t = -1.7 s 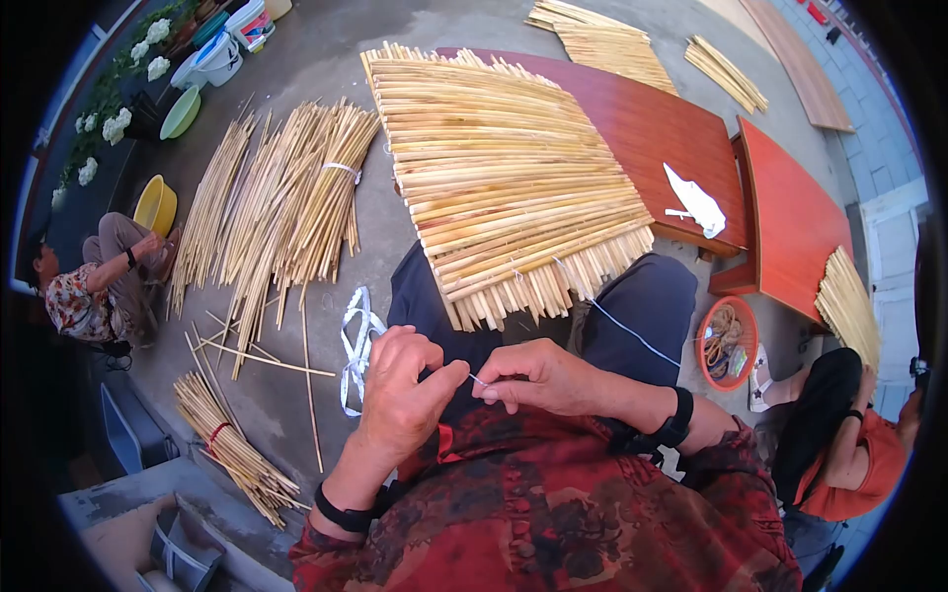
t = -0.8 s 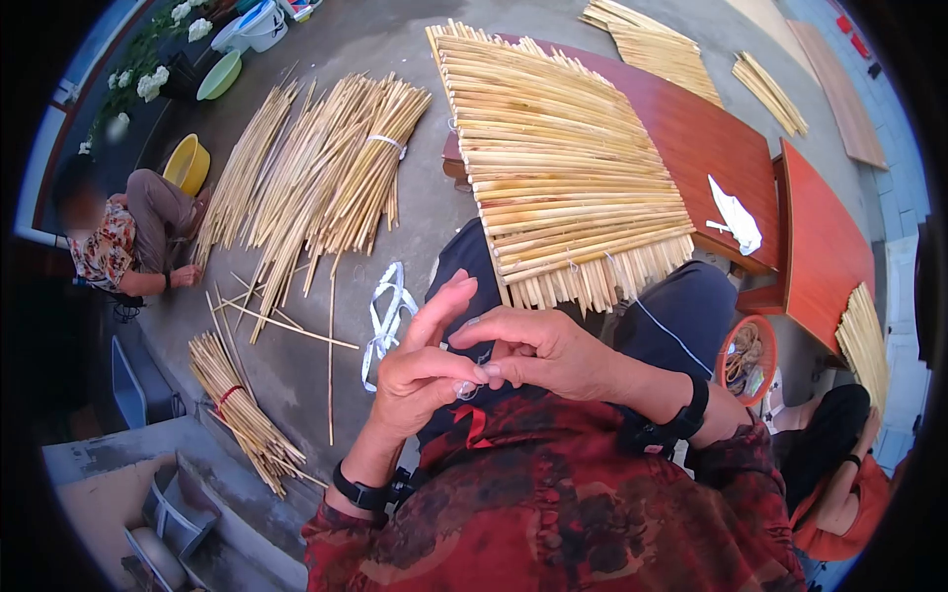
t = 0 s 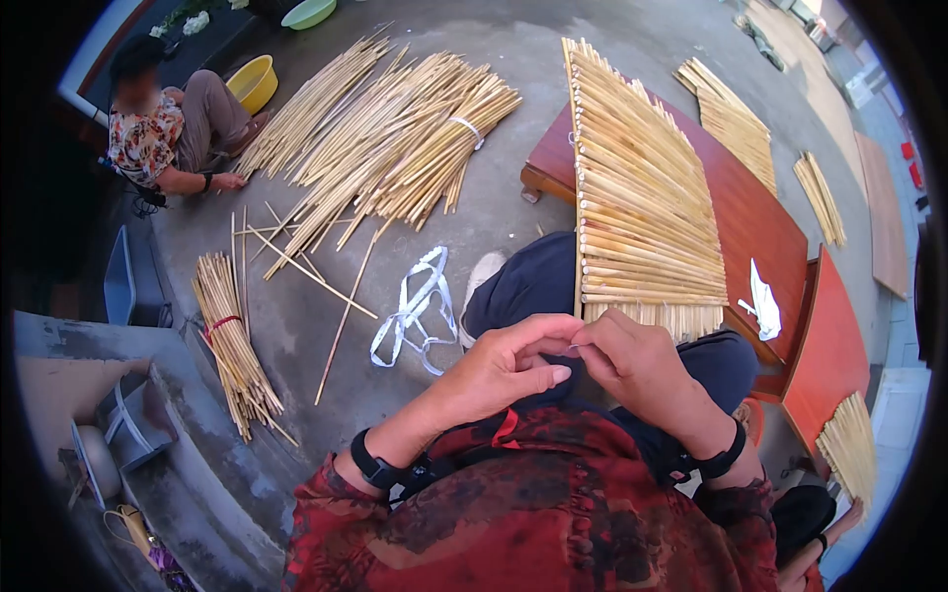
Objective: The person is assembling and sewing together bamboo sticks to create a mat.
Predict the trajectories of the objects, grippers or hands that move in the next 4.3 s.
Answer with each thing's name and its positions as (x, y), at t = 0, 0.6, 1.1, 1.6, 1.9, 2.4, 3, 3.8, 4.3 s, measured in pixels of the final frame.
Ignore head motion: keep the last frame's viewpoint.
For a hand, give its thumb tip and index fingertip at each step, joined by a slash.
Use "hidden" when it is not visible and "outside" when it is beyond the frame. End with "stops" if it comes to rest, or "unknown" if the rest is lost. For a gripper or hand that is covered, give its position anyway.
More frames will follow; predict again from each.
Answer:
thin pale blue string: (572, 349) (592, 325) (601, 327) (593, 325) (591, 329) (584, 339) stops
left hand: (562, 371)/(576, 334) (572, 328)/(573, 324) (584, 325)/(585, 323) (578, 321)/(579, 320) (577, 340)/(578, 341) (566, 344)/(567, 354) (564, 353)/(569, 359) (561, 352)/(566, 356) (559, 346)/(560, 356)
right hand: (583, 345)/(583, 335) (628, 323)/(605, 317) (617, 334)/(605, 322) (611, 331)/(599, 324) (608, 335)/(600, 329) (605, 340)/(599, 336) (611, 332)/(599, 330) (608, 335)/(594, 330) (600, 346)/(584, 320)

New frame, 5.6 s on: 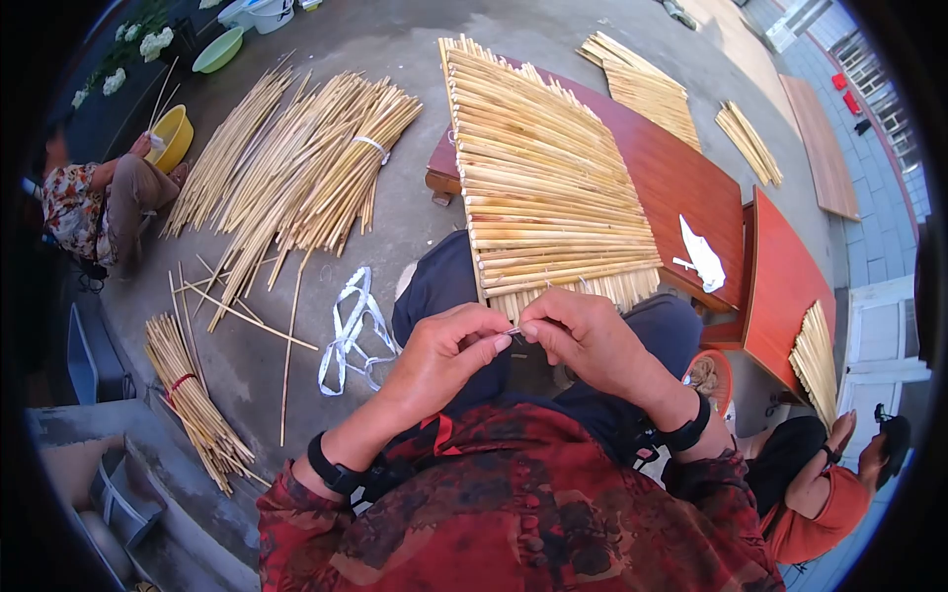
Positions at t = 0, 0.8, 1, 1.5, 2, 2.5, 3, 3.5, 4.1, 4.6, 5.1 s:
thin pale blue string: (514, 332) (504, 325) (506, 336) (510, 322) (496, 327) (500, 320) (507, 344) (500, 324) (494, 321) (495, 328) (496, 330)
left hand: (505, 344)/(512, 330) (492, 334)/(498, 332) (494, 342)/(499, 342) (495, 328)/(502, 329) (487, 330)/(497, 329) (489, 326)/(497, 327) (497, 344)/(500, 344) (490, 335)/(493, 331) stops
right hand: (530, 328)/(529, 326) (521, 335)/(522, 323) (525, 343)/(525, 336) (547, 308)/(535, 307) (513, 344)/(505, 334) (514, 346)/(512, 335) (510, 336)/(509, 336) (511, 327)/(510, 306) (506, 323)/(494, 313) (504, 329)/(490, 321) (507, 332)/(492, 322)

